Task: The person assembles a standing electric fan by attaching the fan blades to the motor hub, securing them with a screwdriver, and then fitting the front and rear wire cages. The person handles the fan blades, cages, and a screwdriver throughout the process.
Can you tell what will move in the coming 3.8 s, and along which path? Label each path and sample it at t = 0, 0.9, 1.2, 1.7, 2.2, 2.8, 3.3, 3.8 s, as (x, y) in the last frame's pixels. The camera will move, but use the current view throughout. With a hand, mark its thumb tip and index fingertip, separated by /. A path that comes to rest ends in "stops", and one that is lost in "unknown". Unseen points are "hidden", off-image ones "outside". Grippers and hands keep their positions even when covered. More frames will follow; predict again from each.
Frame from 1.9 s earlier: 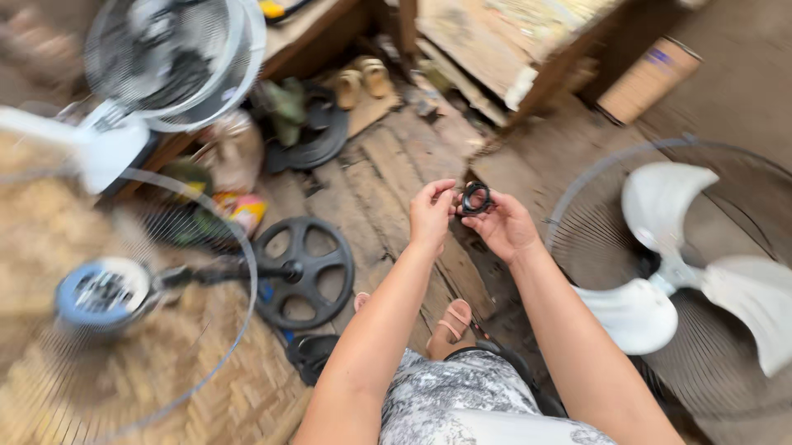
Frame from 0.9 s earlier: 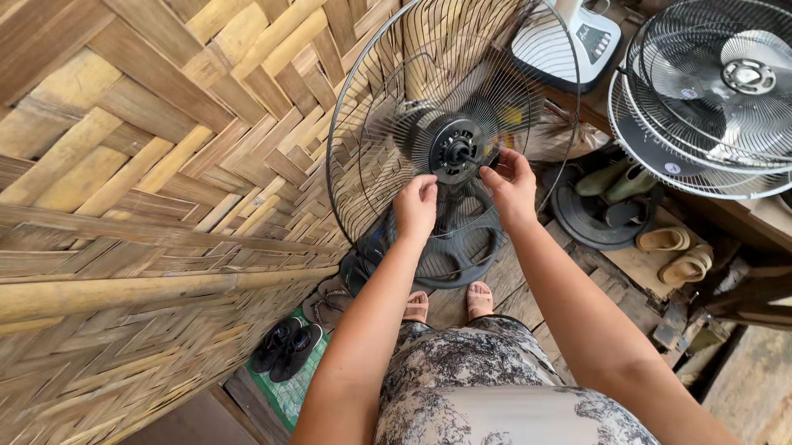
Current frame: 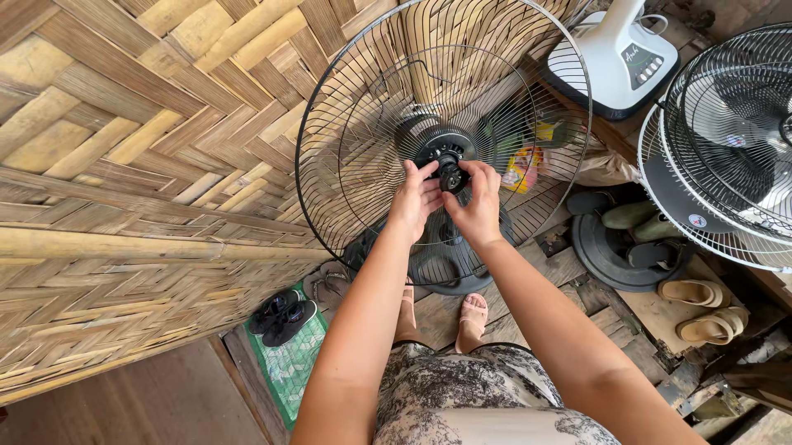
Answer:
left hand: (407, 163)/(436, 165) (426, 192)/(440, 127) (425, 191)/(439, 127) (425, 191)/(438, 128) (430, 194)/(436, 124) stops
right hand: (448, 195)/(462, 163) (438, 185)/(455, 154) (437, 185)/(456, 155) (436, 183)/(452, 153) (435, 182)/(450, 150) (435, 183)/(451, 151) (434, 176)/(459, 154) (431, 168)/(462, 159)

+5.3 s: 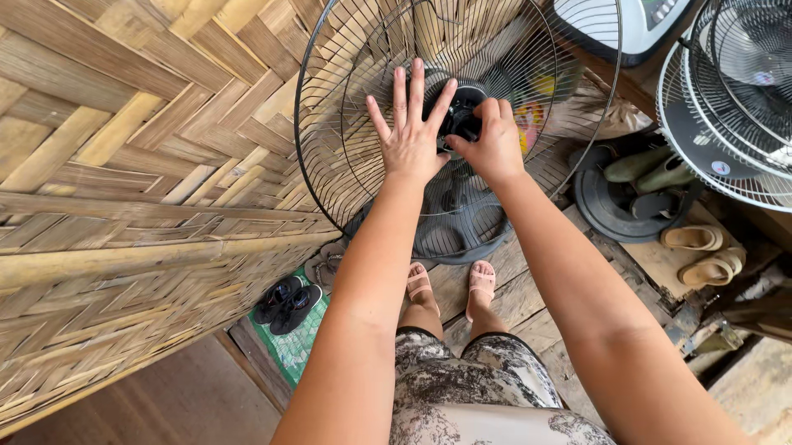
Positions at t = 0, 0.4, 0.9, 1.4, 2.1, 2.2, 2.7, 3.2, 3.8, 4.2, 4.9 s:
right hand: (452, 141)/(479, 111) (453, 147)/(467, 109) (445, 148)/(470, 116) (446, 145)/(473, 116) (443, 136)/(477, 125) (442, 134)/(479, 126) (452, 153)/(465, 116) (438, 151)/(479, 99) (442, 149)/(482, 114) (446, 145)/(479, 130) (457, 176)/(472, 159)

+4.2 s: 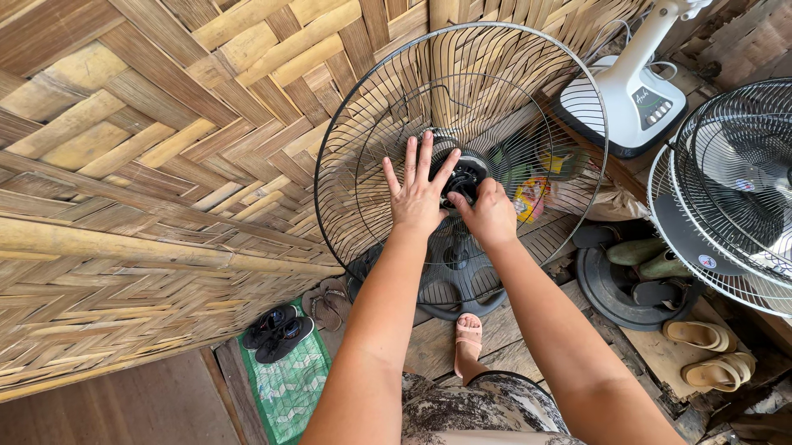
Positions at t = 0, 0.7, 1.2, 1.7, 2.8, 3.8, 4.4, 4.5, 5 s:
right hand: (452, 201)/(481, 191) (458, 229)/(473, 216) (469, 220)/(487, 191) (469, 221)/(486, 179) (467, 220)/(477, 204) (478, 214)/(484, 174) (477, 214)/(478, 176) (473, 214)/(483, 183) (477, 207)/(488, 188)

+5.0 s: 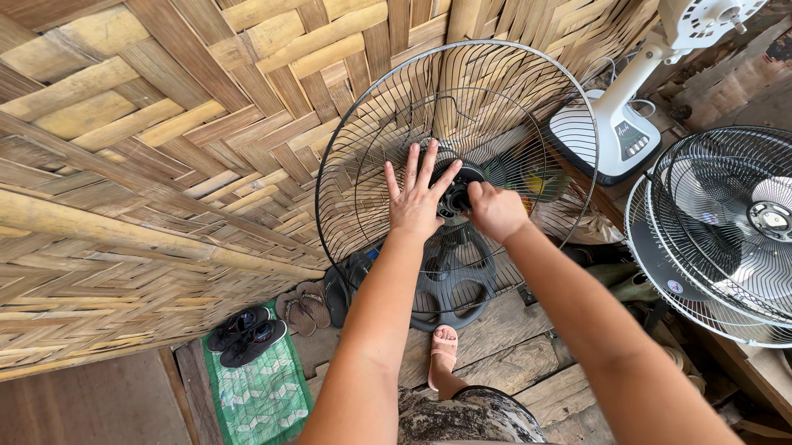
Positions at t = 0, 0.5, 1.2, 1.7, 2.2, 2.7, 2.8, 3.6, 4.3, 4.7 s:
left hand: (440, 225)/(461, 161) (441, 226)/(444, 153) (434, 214)/(447, 152) (436, 84)/(469, 38) (394, 87)/(430, 40) (430, 204)/(474, 164) (422, 222)/(471, 160) (427, 222)/(470, 162) (417, 235)/(431, 183) (411, 212)/(437, 170)
right hand: (466, 216)/(478, 198) (468, 210)/(448, 202) (453, 216)/(446, 193) (464, 223)/(449, 201) (461, 219)/(447, 201) (457, 219)/(453, 201) (455, 223)/(455, 203) (467, 224)/(495, 173) (463, 246)/(478, 211) (445, 216)/(465, 182)

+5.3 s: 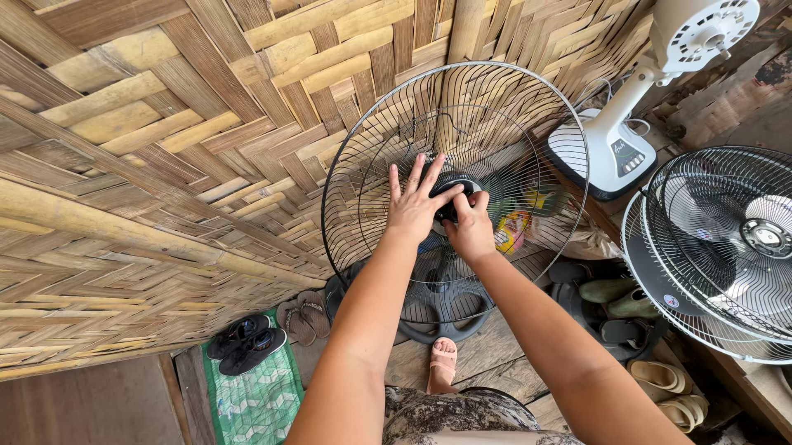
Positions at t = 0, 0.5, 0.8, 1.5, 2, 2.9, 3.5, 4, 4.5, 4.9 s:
black plastic locking nut: (455, 206) (459, 207) (458, 206) (465, 212) (467, 220) (455, 206) (446, 216) stops
black rear wire fan cage: (455, 189) (458, 192) (455, 189) (458, 191) (454, 197) (459, 192) (422, 166) stops
left hand: (432, 201)/(462, 187) (416, 145)/(413, 107) (386, 120)/(393, 91) (403, 120)/(405, 101) (404, 119)/(405, 105) (387, 111)/(392, 97) (443, 209)/(467, 185) (504, 260)/(525, 230) (657, 415)/(688, 405) outside
right hand: (446, 226)/(457, 195) (449, 225)/(481, 201) (447, 225)/(470, 195) (454, 235)/(472, 221) (459, 241)/(469, 224) (439, 205)/(476, 205) (485, 207)/(498, 191) (500, 258)/(528, 227) (668, 412)/(671, 398) outside

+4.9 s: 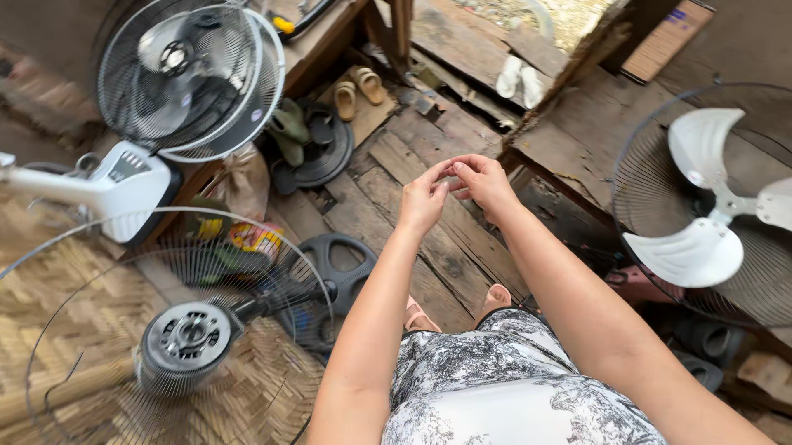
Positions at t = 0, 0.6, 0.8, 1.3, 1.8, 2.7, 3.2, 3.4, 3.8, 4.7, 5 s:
silver three-blade fan propeller: (728, 204) (728, 204) (647, 111) (626, 152) (583, 100) (222, 382) (193, 246) (175, 193) (103, 63) (77, 52) (97, 184)
yellow and black screwdriver: (282, 25) (282, 25) (282, 25) (282, 25) (282, 25) (282, 25) (282, 25) (282, 25) (282, 25) (286, 88) (223, 151)
left hand: (446, 183)/(449, 158) (562, 187)/(562, 171) (582, 190)/(580, 179) (572, 206)/(570, 202) (548, 143)/(539, 140) (319, 244)/(324, 239) (303, 193)/(311, 194) (300, 171)/(306, 171) (253, 128)/(262, 127) (242, 122)/(248, 120) (233, 169)/(245, 168)
right hand: (456, 164)/(449, 164) (563, 176)/(555, 177) (595, 188)/(612, 184) (612, 227)/(607, 222) (590, 176)/(584, 172) (357, 243)/(344, 226) (328, 182)/(321, 176) (328, 155)/(323, 151) (343, 99)/(341, 91) (276, 74)/(279, 74) (224, 152)/(217, 135)

